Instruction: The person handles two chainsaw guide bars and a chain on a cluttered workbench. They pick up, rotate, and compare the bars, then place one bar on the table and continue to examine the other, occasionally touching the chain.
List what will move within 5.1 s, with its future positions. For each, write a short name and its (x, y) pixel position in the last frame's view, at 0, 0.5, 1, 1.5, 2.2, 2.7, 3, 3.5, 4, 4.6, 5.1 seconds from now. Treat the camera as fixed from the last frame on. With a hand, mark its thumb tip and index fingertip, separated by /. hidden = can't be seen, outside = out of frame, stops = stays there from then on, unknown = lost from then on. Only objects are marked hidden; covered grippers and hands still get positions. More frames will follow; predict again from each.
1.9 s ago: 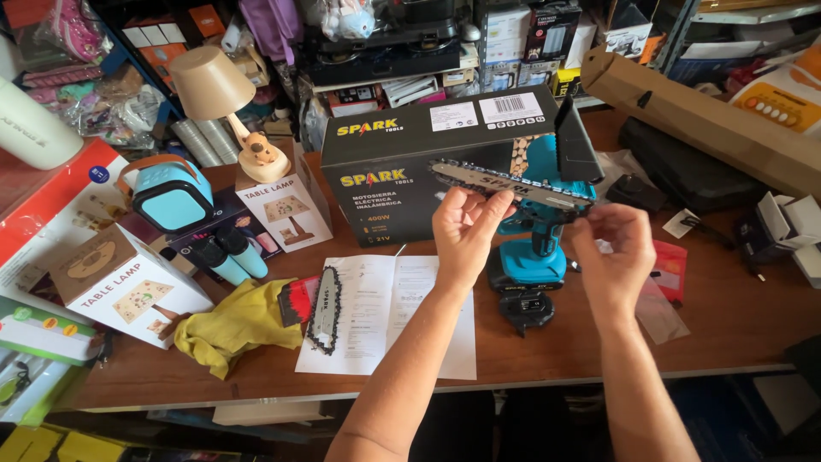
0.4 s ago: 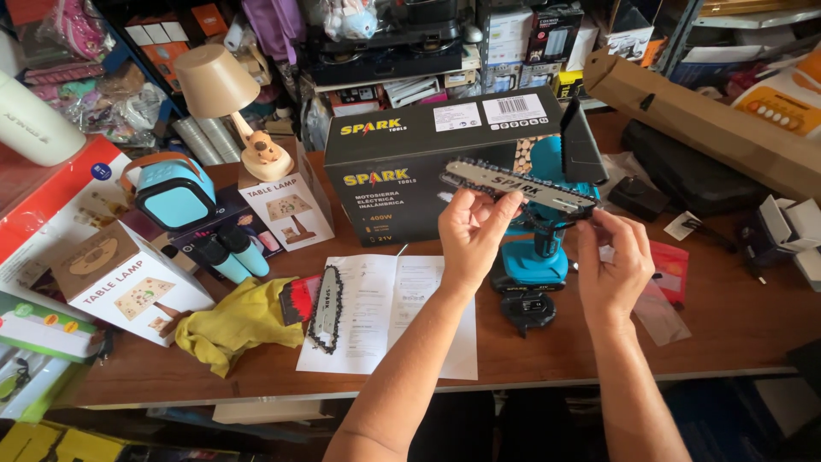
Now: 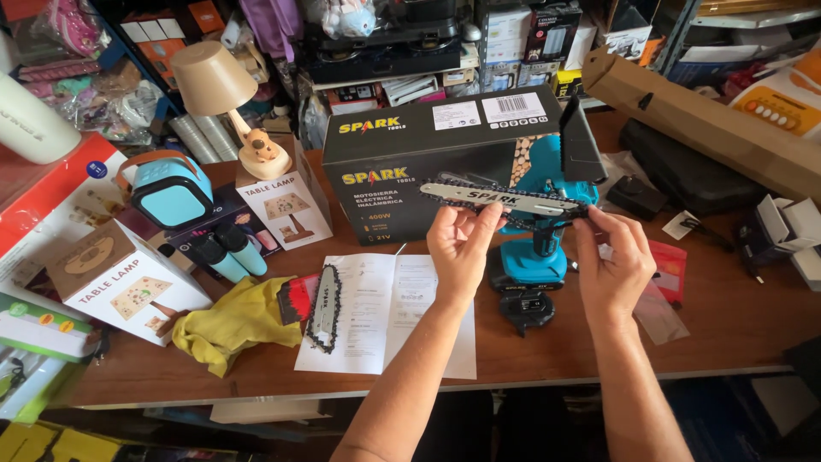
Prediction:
silver SPARK guide bar with chain: (503, 200) (503, 198) (500, 201) (493, 209) (501, 195) (511, 197) (521, 183) (530, 175) (529, 158) (526, 157) (519, 157)
left hand: (496, 209)/(486, 204) (499, 208)/(488, 201) (493, 210)/(482, 206) (485, 216)/(477, 212) (494, 203)/(484, 198) (505, 207)/(494, 198) (519, 197)/(507, 192) (532, 190)/(518, 184) (528, 172)/(516, 168) (536, 163)/(525, 153) (525, 168)/(507, 149)
right hand: (580, 219)/(592, 211) (580, 219)/(593, 216) (586, 222)/(597, 213) (583, 223)/(596, 219) (581, 224)/(593, 218) (582, 224)/(594, 218) (578, 224)/(592, 217) (578, 226)/(593, 218) (577, 224)/(594, 219) (569, 226)/(588, 224) (576, 186)/(597, 134)

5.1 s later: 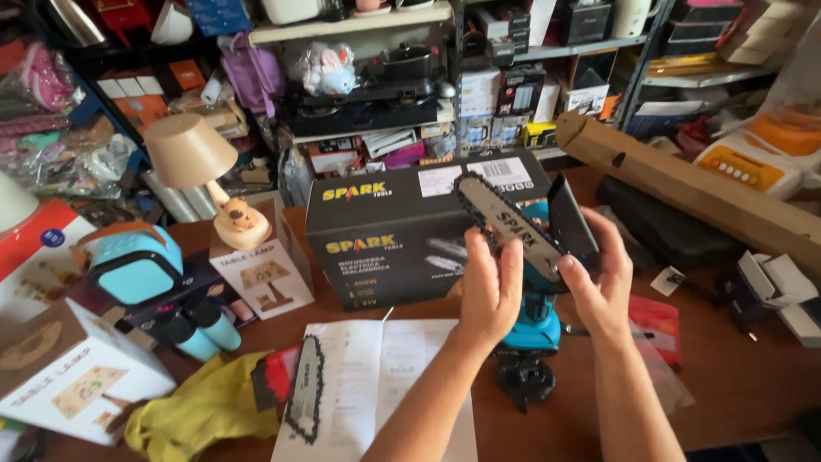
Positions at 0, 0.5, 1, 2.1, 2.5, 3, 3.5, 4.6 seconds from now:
left hand: (520, 243)/(499, 223) (560, 243)/(524, 211) (553, 240)/(553, 218) (544, 251)/(517, 216) (546, 252)/(520, 219) (545, 271)/(537, 209) (536, 265)/(512, 239) (531, 265)/(519, 225)
right hand: (570, 258)/(585, 204) (562, 266)/(572, 220) (568, 216)/(557, 185) (552, 255)/(536, 204) (558, 262)/(541, 210) (564, 267)/(545, 218) (558, 260)/(550, 228) (557, 271)/(548, 225)

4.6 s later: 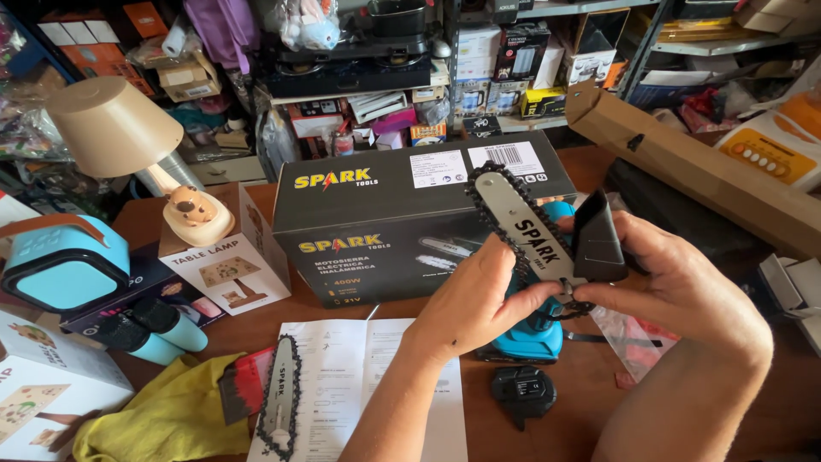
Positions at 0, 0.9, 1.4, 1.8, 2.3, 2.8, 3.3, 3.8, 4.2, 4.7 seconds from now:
silver SPARK guide bar with chain: (526, 232) (524, 233) (528, 233) (544, 226) (551, 234) (546, 228) (541, 233) (525, 241) stops
left hand: (551, 291)/(537, 238) (550, 290)/(535, 262) (550, 287)/(548, 252) (557, 285)/(541, 262) (553, 282)/(555, 254) (553, 282)/(551, 242) (556, 283)/(553, 247) (560, 284)/(564, 268) (574, 294)/(564, 256) (576, 303)/(562, 255)
right hand: (581, 297)/(572, 238) (591, 298)/(567, 233) (591, 303)/(569, 223) (588, 302)/(570, 237) (599, 308)/(576, 243) (597, 295)/(586, 272) (591, 299)/(583, 259) (606, 299)/(598, 242) (591, 297)/(596, 257) (592, 293)/(598, 253)

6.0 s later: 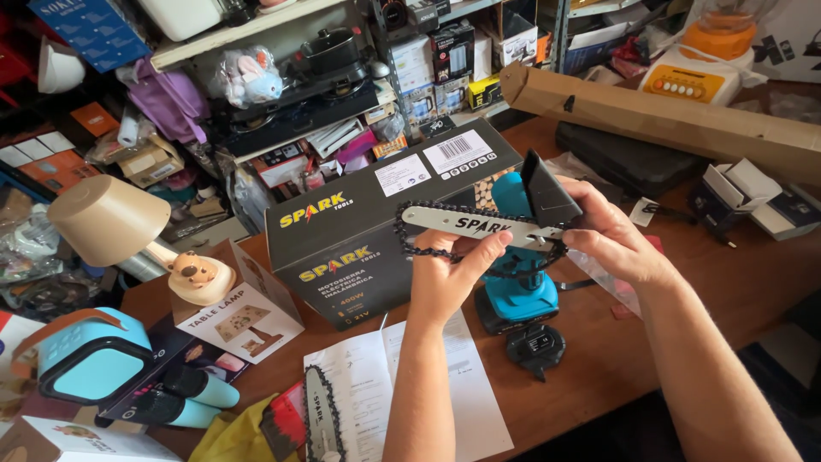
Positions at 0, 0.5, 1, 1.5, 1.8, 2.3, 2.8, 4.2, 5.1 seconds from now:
silver SPARK guide bar with chain: (481, 228) (481, 230) (482, 238) (487, 240) (486, 239) (452, 238) (468, 239) (469, 241) (468, 231)
left hand: (506, 240)/(498, 229) (504, 242)/(493, 223) (504, 246)/(491, 234) (515, 244)/(497, 236) (513, 240)/(505, 230) (479, 241)/(471, 240) (492, 242)/(480, 239) (497, 238)/(487, 242) (491, 235)/(476, 226)
right hand: (565, 236)/(546, 203) (566, 248)/(542, 204) (582, 240)/(545, 195) (570, 243)/(545, 192) (575, 237)/(542, 192) (570, 252)/(541, 203) (533, 266)/(568, 188) (559, 263)/(573, 261) (563, 260)/(571, 244)

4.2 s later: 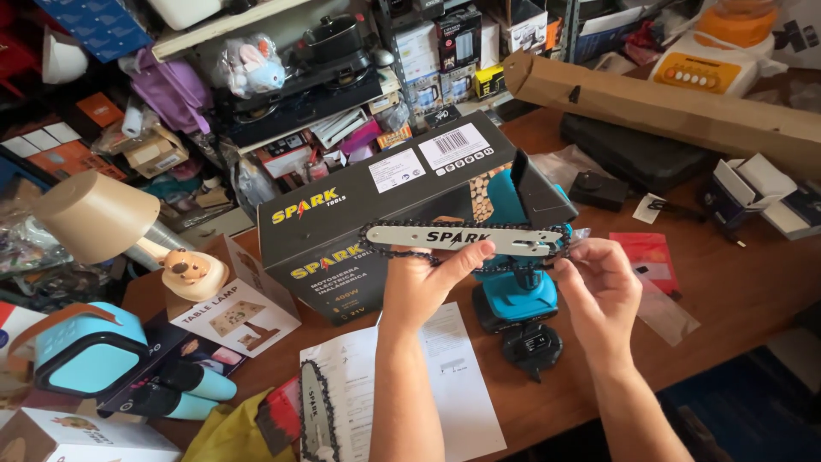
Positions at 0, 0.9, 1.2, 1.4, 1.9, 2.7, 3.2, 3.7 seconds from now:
silver SPARK guide bar with chain: (464, 239) (464, 229) (465, 230) (462, 230) (468, 229) (466, 236) (475, 261) (553, 280)
left hand: (491, 238)/(481, 241) (486, 233)/(471, 224) (488, 234)/(474, 230) (482, 231)/(472, 224) (487, 233)/(480, 225) (480, 248)/(466, 237) (503, 280)/(495, 274) (522, 329)/(509, 295)
right hand: (559, 262)/(574, 260) (563, 259)/(572, 243) (564, 258)/(575, 239) (564, 258)/(569, 248) (571, 267)/(572, 262) (565, 265)/(569, 252) (553, 303)/(558, 265) (543, 316)/(553, 304)

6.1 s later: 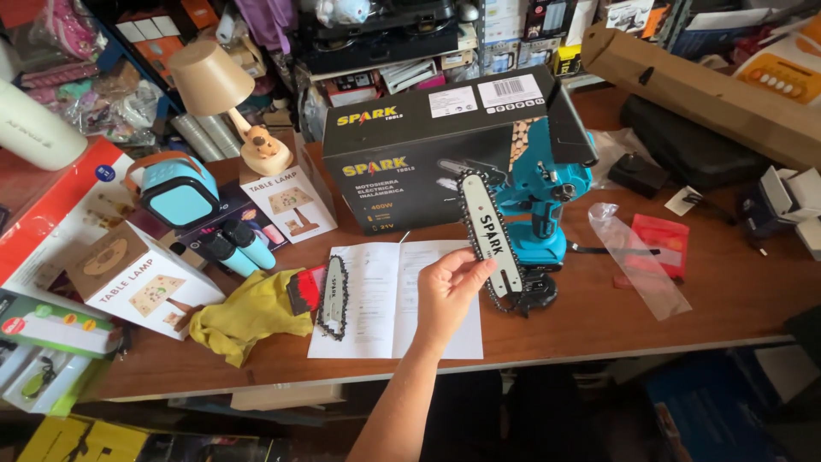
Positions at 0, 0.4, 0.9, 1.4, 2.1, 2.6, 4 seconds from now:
silver SPARK guide bar with chain: (491, 240) (503, 182) (516, 158) (518, 160) (508, 158) stops
left hand: (495, 262)/(492, 256) (512, 211)/(506, 210) (522, 187)/(519, 184) (526, 184)/(522, 189) (519, 182)/(518, 179) (517, 183)/(515, 179) (519, 181)/(518, 189)
right hand: (597, 454)/(614, 430) (557, 247)/(584, 206) (575, 206)/(587, 197) (589, 197)/(602, 191) (589, 199)/(606, 192) (587, 197)/(602, 191) (588, 154)/(614, 114)

